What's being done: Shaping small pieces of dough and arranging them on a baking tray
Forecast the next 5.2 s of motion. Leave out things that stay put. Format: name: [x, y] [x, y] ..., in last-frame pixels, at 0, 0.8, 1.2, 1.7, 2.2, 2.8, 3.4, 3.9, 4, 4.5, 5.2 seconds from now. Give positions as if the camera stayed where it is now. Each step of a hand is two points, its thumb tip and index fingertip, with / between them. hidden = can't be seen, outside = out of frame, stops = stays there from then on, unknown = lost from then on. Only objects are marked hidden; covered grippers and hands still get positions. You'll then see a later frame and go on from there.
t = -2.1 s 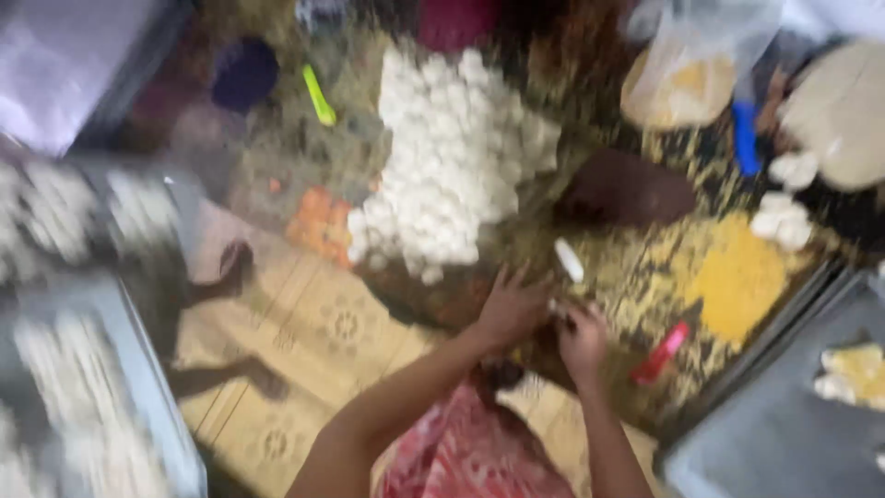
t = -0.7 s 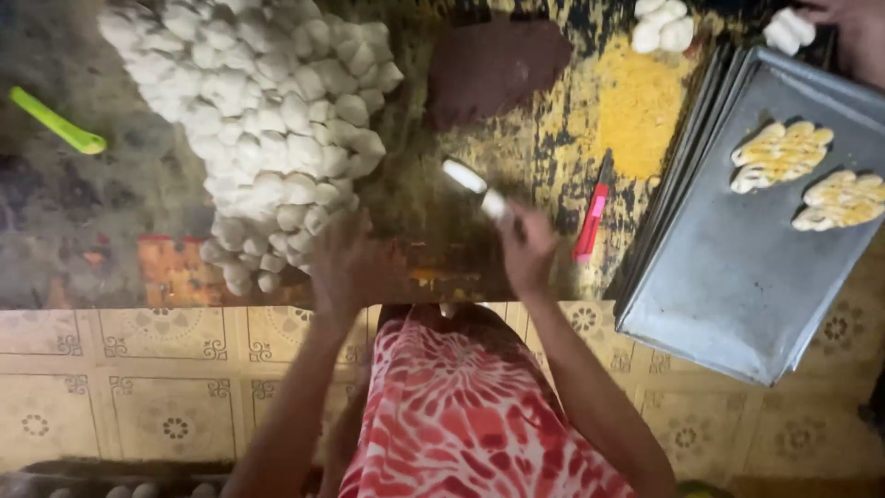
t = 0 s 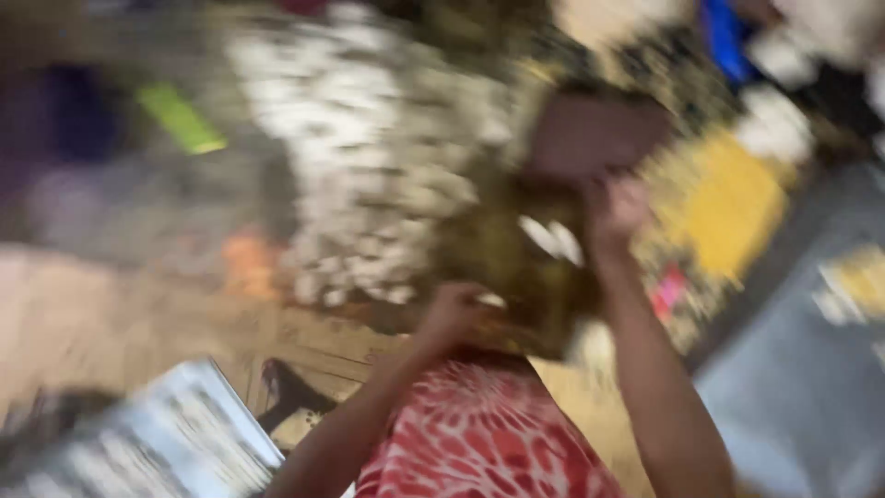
small white dough piece: [489, 299] [528, 300] [527, 295] [531, 303] [527, 303] [527, 310] [540, 257] [543, 265] stops
small white dough piece: hidden hidden hidden hidden hidden hidden hidden [420, 264] [421, 265] [531, 300] [529, 308]
left hand: [494, 306]/[496, 294] [535, 323]/[527, 324] [529, 311]/[519, 271] [522, 331]/[528, 319] [539, 328]/[545, 302] [531, 336]/[533, 313] [416, 268]/[412, 258] [409, 268]/[406, 268] [433, 273]/[422, 270] [544, 314]/[539, 291] [532, 312]/[535, 308]
right hand: [590, 181]/[600, 174] [528, 338]/[523, 317] [535, 311]/[531, 302] [537, 321]/[546, 314] [538, 316]/[537, 302] [538, 332]/[545, 314] [551, 275]/[557, 267] [610, 183]/[626, 174] [615, 182]/[621, 184] [567, 324]/[572, 313] [545, 314]/[545, 306]

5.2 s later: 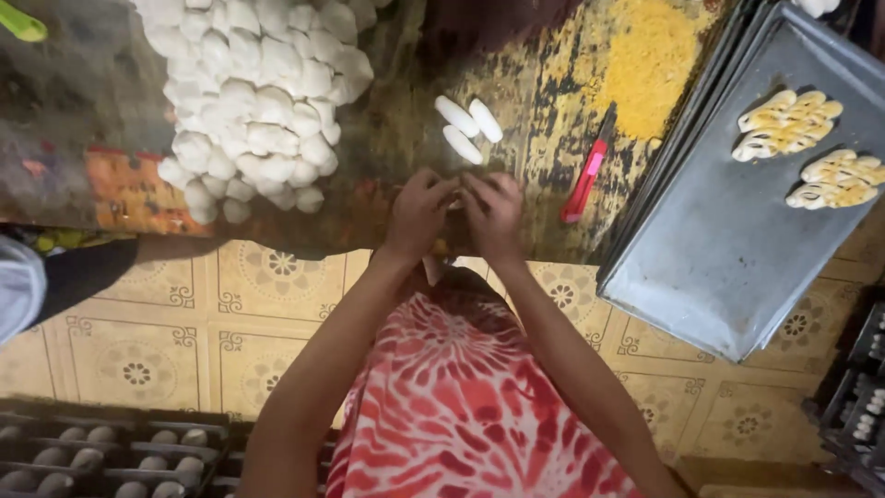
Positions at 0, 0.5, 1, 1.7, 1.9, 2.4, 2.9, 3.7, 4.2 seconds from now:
small white dough piece: [455, 198] [457, 191] [458, 205] [459, 204] [463, 191] [474, 158] [488, 154] stops
left hand: [452, 191]/[454, 186] [454, 194]/[452, 165] [459, 214]/[457, 200] [466, 208]/[459, 195] [458, 214]/[456, 200] [457, 170]/[464, 150] outside [455, 202]/[452, 194] [455, 202]/[452, 183]
right hand: [466, 192]/[465, 181] [455, 204]/[463, 197] [460, 213]/[466, 197] [470, 214]/[472, 198] [461, 213]/[463, 201] [484, 142]/[490, 133] [522, 113]/[525, 114] [501, 101]/[508, 107] [460, 225]/[454, 202]

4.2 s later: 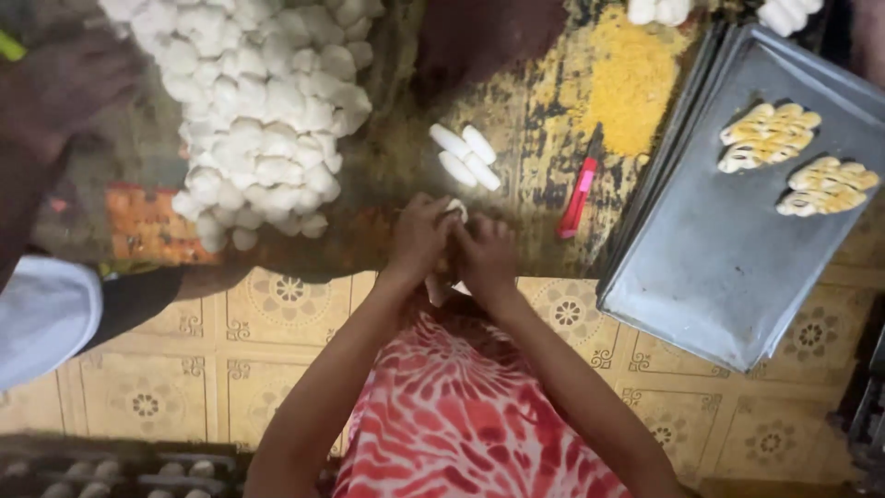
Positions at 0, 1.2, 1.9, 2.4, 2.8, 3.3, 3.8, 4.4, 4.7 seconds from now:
small white dough piece: [455, 212] hidden [455, 228] [456, 226] [453, 231] [457, 184] [465, 193] stops
small white dough piece: hidden hidden hidden hidden hidden hidden [375, 189] [425, 210] [446, 221]
left hand: [454, 220]/[450, 202] [443, 240]/[445, 220] [447, 241]/[443, 230] [437, 234]/[451, 224] [452, 243]/[447, 225] [422, 251]/[419, 221] [381, 200]/[371, 195] [435, 215]/[431, 201] [450, 220]/[450, 216]
right hand: [460, 242]/[452, 220] [446, 231]/[458, 226] [451, 244]/[456, 230] [453, 240]/[451, 223] [460, 239]/[460, 224] [459, 193]/[464, 182] [491, 90]/[496, 78] [475, 116]/[482, 111] [463, 230]/[458, 219]

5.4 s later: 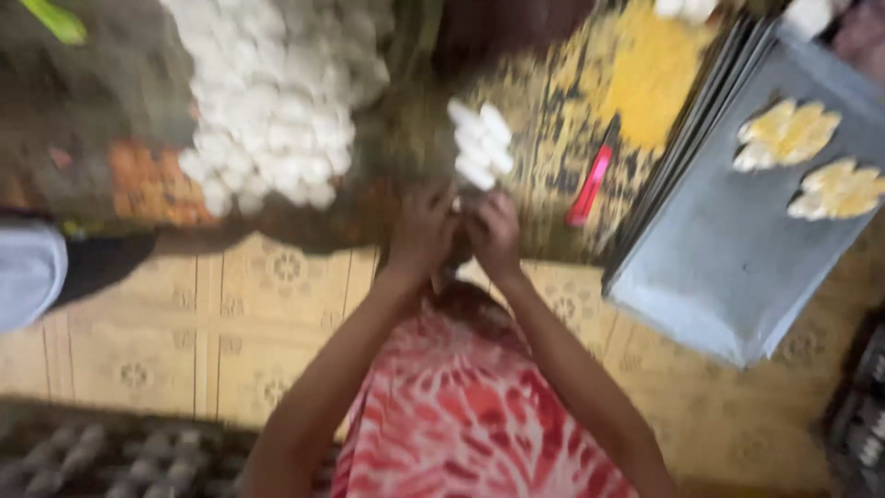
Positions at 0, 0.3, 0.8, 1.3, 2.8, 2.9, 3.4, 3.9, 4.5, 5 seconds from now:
red utility knife: [592, 180] [592, 180] [592, 180] [592, 180] hidden [600, 168] [557, 221] [507, 210] [514, 243] [500, 213]
left hand: [455, 220]/[455, 186] [466, 228]/[455, 198] [449, 217]/[442, 191] [455, 227]/[455, 208] [486, 171]/[486, 154] [507, 161]/[495, 126] [500, 158]/[499, 113] [493, 162]/[499, 122] [491, 165]/[500, 132] [486, 163]/[494, 130]
right hand: [464, 212]/[464, 207] [462, 220]/[471, 209] [452, 225]/[459, 216] [477, 228]/[465, 207] [594, 141]/[574, 165] [579, 171]/[615, 168] [554, 224]/[550, 212] [497, 206]/[508, 163] [491, 231]/[489, 187] [477, 194]/[481, 152]

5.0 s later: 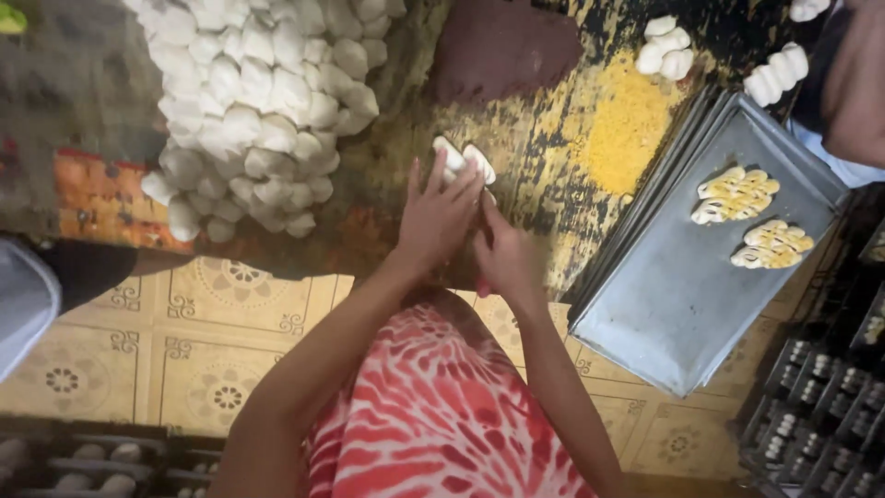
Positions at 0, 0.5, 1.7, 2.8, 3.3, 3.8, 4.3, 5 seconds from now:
red utility knife: [483, 246] [480, 248] hidden hidden [535, 237] stops
cluster of dough rolls: [466, 174] [466, 174] [466, 174] [466, 174] [482, 190] [546, 210] [699, 83] [697, 116]
left hand: [475, 203]/[485, 173] [468, 192]/[476, 161] [451, 183]/[458, 159] [444, 197]/[449, 167] [442, 197]/[473, 137] [544, 222]/[538, 127] [734, 100]/[719, 71] [705, 114]/[721, 114]
right hand: [467, 237]/[472, 195] [467, 239]/[468, 197] [448, 217]/[450, 172] [455, 285]/[455, 249] [478, 242]/[528, 187] [519, 249]/[551, 209] [580, 255]/[612, 238] [610, 270]/[612, 258]

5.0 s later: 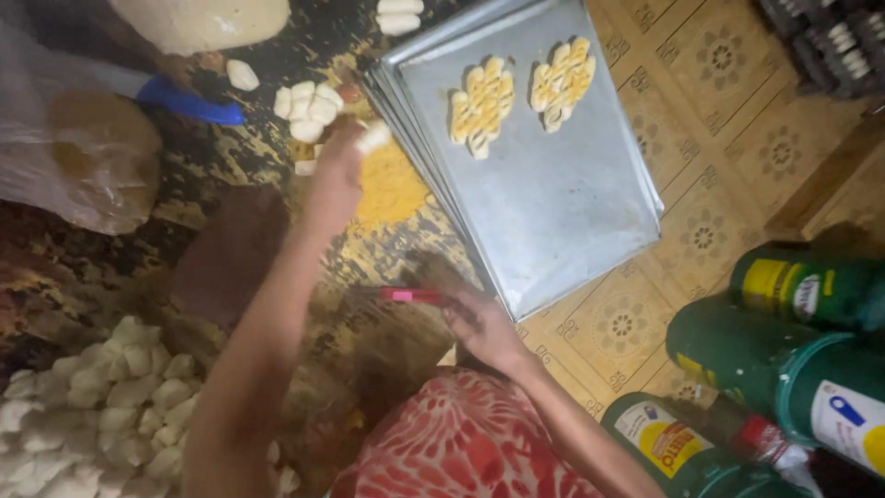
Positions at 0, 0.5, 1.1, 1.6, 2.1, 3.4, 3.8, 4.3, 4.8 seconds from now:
red utility knife: [405, 295] [405, 295] [405, 295] [404, 284] [427, 274] stops
cluster of dough rolls: [362, 142] [464, 223] [523, 194] [506, 200] stops
small white dough piece: hidden hidden hidden hidden [70, 443] [320, 396] [336, 371] [335, 378] [347, 374]
left hand: [354, 154]/[365, 133] [460, 199]/[475, 194] [493, 229]/[478, 196] [136, 385]/[92, 386] [80, 423]/[56, 424] [329, 400]/[340, 404] [340, 369]/[330, 364] [337, 388]/[318, 386] [347, 388]/[335, 378]
right hand: [442, 315]/[437, 300] [503, 226]/[500, 198] [538, 250]/[532, 224] [398, 307]/[382, 293] [274, 283]/[264, 272] [364, 397]/[326, 393] [343, 368]/[330, 362] [350, 368]/[346, 364] [361, 368]/[347, 359]

